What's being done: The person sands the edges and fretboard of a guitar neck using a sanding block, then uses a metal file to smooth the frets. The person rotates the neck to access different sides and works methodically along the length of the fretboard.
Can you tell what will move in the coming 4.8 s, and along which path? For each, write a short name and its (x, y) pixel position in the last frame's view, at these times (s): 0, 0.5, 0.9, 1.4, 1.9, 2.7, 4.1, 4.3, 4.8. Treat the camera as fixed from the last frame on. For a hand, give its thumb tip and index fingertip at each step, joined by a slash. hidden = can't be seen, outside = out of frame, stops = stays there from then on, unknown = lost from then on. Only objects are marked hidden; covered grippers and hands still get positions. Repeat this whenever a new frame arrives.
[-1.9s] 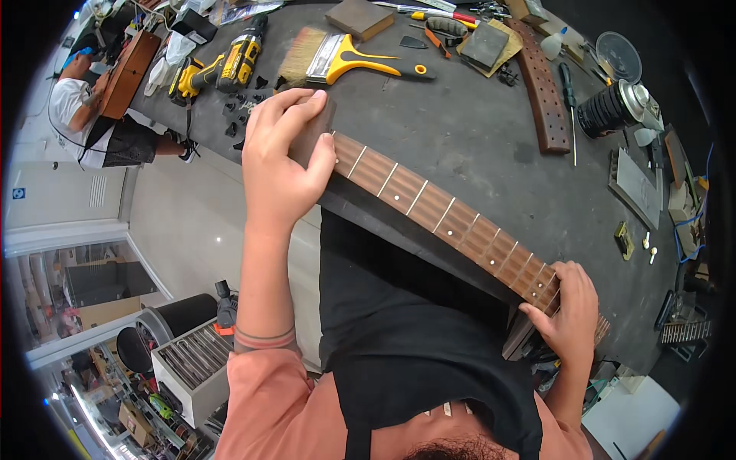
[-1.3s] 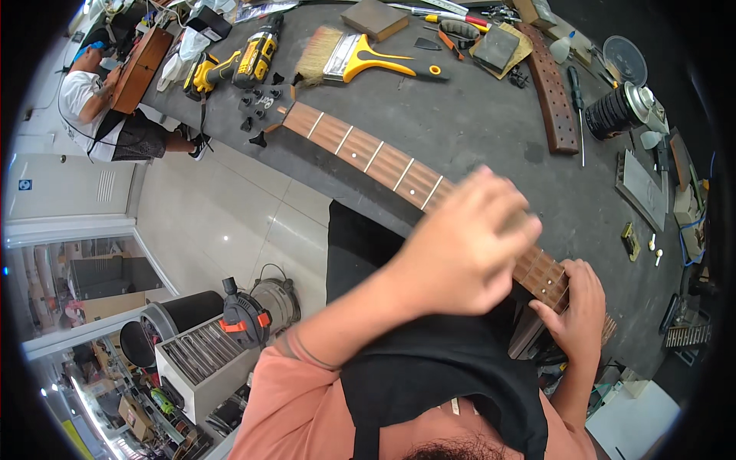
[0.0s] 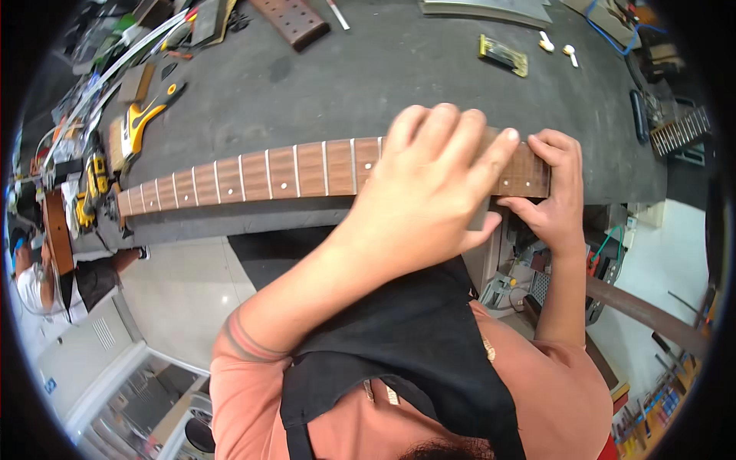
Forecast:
wooden guitar neck: (328, 168) (310, 170) (331, 167) (300, 168) (277, 160) (289, 163) (376, 157) (331, 156) (340, 162)
brown sanding block: (483, 184) (466, 191) (276, 208) (247, 217) (222, 224) hidden (532, 184) (510, 175) (489, 196)
left hand: (462, 214)/(499, 134) (448, 217)/(473, 141) (314, 205)/(290, 139) (250, 200)/(223, 143) (214, 207)/(199, 154) (262, 183)/(244, 123) (526, 212)/(547, 122) (509, 211)/(528, 114) (478, 219)/(525, 139)
right hand: (496, 199)/(532, 139) (500, 195)/(534, 134) (503, 194)/(536, 135) (509, 191)/(540, 132) (559, 160)/(549, 135) (560, 159)/(547, 136) (511, 199)/(534, 148) (512, 201)/(537, 146) (517, 203)/(538, 144)

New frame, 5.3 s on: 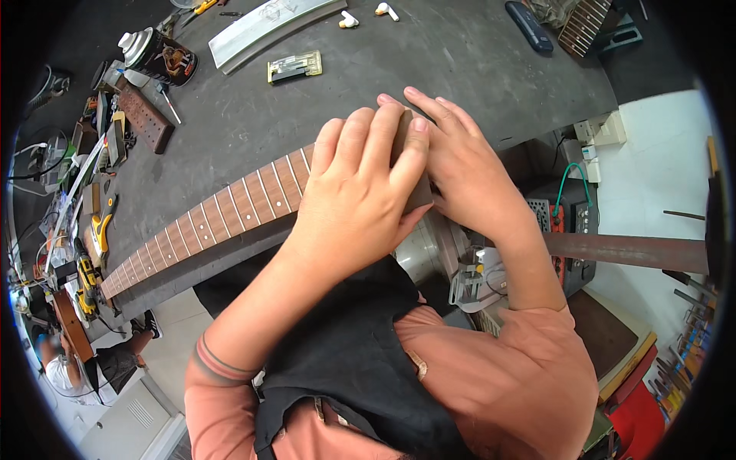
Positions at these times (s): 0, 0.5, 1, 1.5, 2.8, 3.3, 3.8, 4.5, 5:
wooden guitar neck: (236, 209) (211, 222) (217, 218) (232, 210) (232, 210) (232, 210) (232, 210) (229, 239) (161, 250)
brown sanding block: (412, 167) (323, 209) (106, 122) hidden (125, 117) stops
left hand: (398, 211)/(408, 128) (328, 239)/(316, 172) (139, 152)/(110, 118) (152, 103)/(146, 88) unknown
right hand: (421, 180)/(386, 132) (436, 178)/(391, 131) (270, 222)/(251, 179) (392, 64)/(395, 49) unknown

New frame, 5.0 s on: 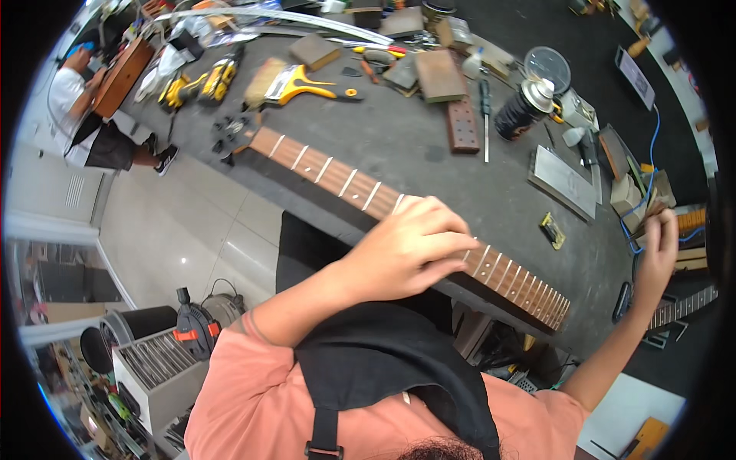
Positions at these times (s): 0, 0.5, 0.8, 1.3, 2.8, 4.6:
wooden guitar neck: (385, 204) (378, 218) stops
folding metal file tool: (658, 207) (385, 241) (265, 211) (295, 246) (296, 183) (314, 183)
left hand: (458, 273)/(477, 239) (365, 242)/(362, 245) (246, 232)/(249, 218) (301, 250)/(290, 236) (303, 188)/(297, 190) (299, 197)/(299, 180)
right hand: (650, 218)/(649, 216) (414, 200)/(416, 200) (358, 235)/(351, 238) (331, 266)/(332, 294) (367, 158)/(362, 144) (349, 158)/(325, 153)

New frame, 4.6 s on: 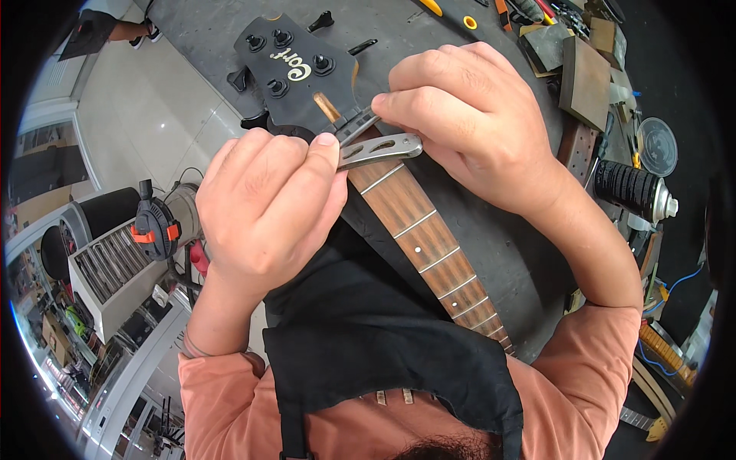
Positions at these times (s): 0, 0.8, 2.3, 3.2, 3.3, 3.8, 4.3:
folding metal file tool: (351, 152) (322, 144) (345, 213) (304, 168) (304, 155) (340, 218) (289, 147)
left hand: (315, 160)/(327, 142) (313, 156)/(305, 143) (327, 215)/(325, 203) (307, 181)/(292, 179) (298, 168)/(287, 160) (330, 224)/(320, 217) (287, 156)/(271, 151)
right hand: (421, 124)/(391, 108) (393, 117)/(382, 107) (415, 177)/(389, 163) (385, 142)/(370, 129) (378, 128)/(358, 115) (415, 183)/(388, 169) (411, 105)/(381, 79)

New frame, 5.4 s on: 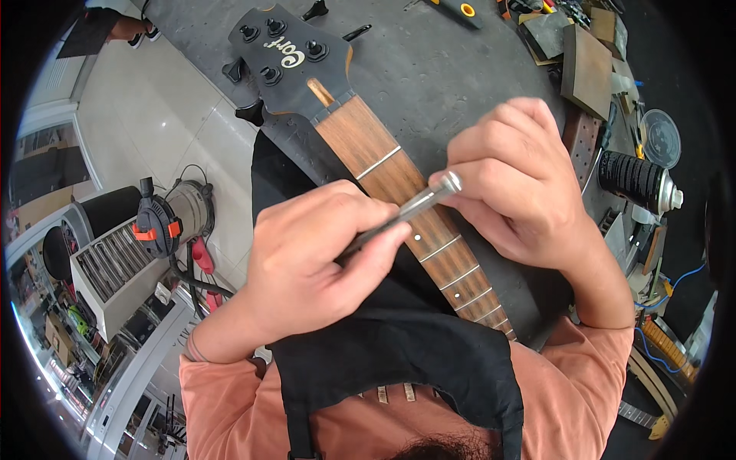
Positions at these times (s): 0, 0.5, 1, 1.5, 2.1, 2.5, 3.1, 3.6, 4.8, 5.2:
folding metal file tool: (397, 219) (415, 225) (403, 200) (387, 174) (399, 200) (389, 192) (413, 224) (404, 215) (378, 207) (393, 239)
left hand: (386, 225)/(385, 211) (385, 231)/(392, 215) (376, 207)/(379, 197) (364, 187)/(364, 178) (381, 209)/(383, 198) (382, 205)/(373, 199) (393, 230)/(394, 218) (384, 222)/(380, 211) (370, 221)/(359, 217) (378, 243)/(367, 238)
right hand: (455, 196)/(446, 179) (467, 195)/(447, 178) (450, 175)/(437, 158) (438, 154)/(431, 140) (459, 175)/(448, 158) (453, 176)/(448, 164) (457, 200)/(458, 188) (462, 186)/(445, 173) (438, 184)/(439, 176) (454, 203)/(438, 191)

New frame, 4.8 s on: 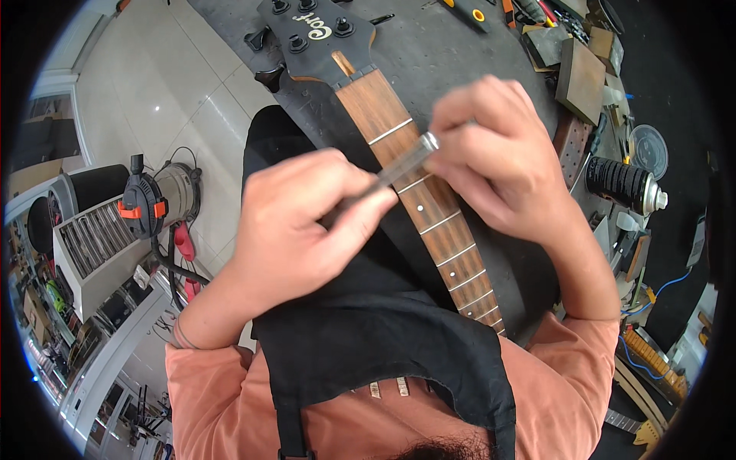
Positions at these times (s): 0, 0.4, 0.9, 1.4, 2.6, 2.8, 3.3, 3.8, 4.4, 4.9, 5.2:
folding metal file tool: (382, 179) (393, 212) (393, 219) (395, 222) (381, 218) (287, 154) (354, 130) (377, 135) (388, 133) (389, 144) (410, 186)
left hand: (372, 194)/(362, 188) (377, 217)/(369, 209) (375, 222)/(365, 211) (372, 227)/(362, 215) (364, 225)/(354, 220) (305, 186)/(285, 185) (361, 149)/(352, 147) (371, 150)/(371, 144) (378, 157)/(375, 149) (380, 161)/(376, 156) (390, 191)/(390, 179)
right hand: (440, 163)/(443, 153) (454, 183)/(441, 167) (447, 184)/(436, 174) (444, 189)/(432, 171) (450, 189)/(436, 159) (450, 224)/(457, 176) (421, 206)/(424, 167) (439, 125)/(433, 108) (438, 129)/(439, 113) (447, 144)/(440, 127) (465, 164)/(444, 150)

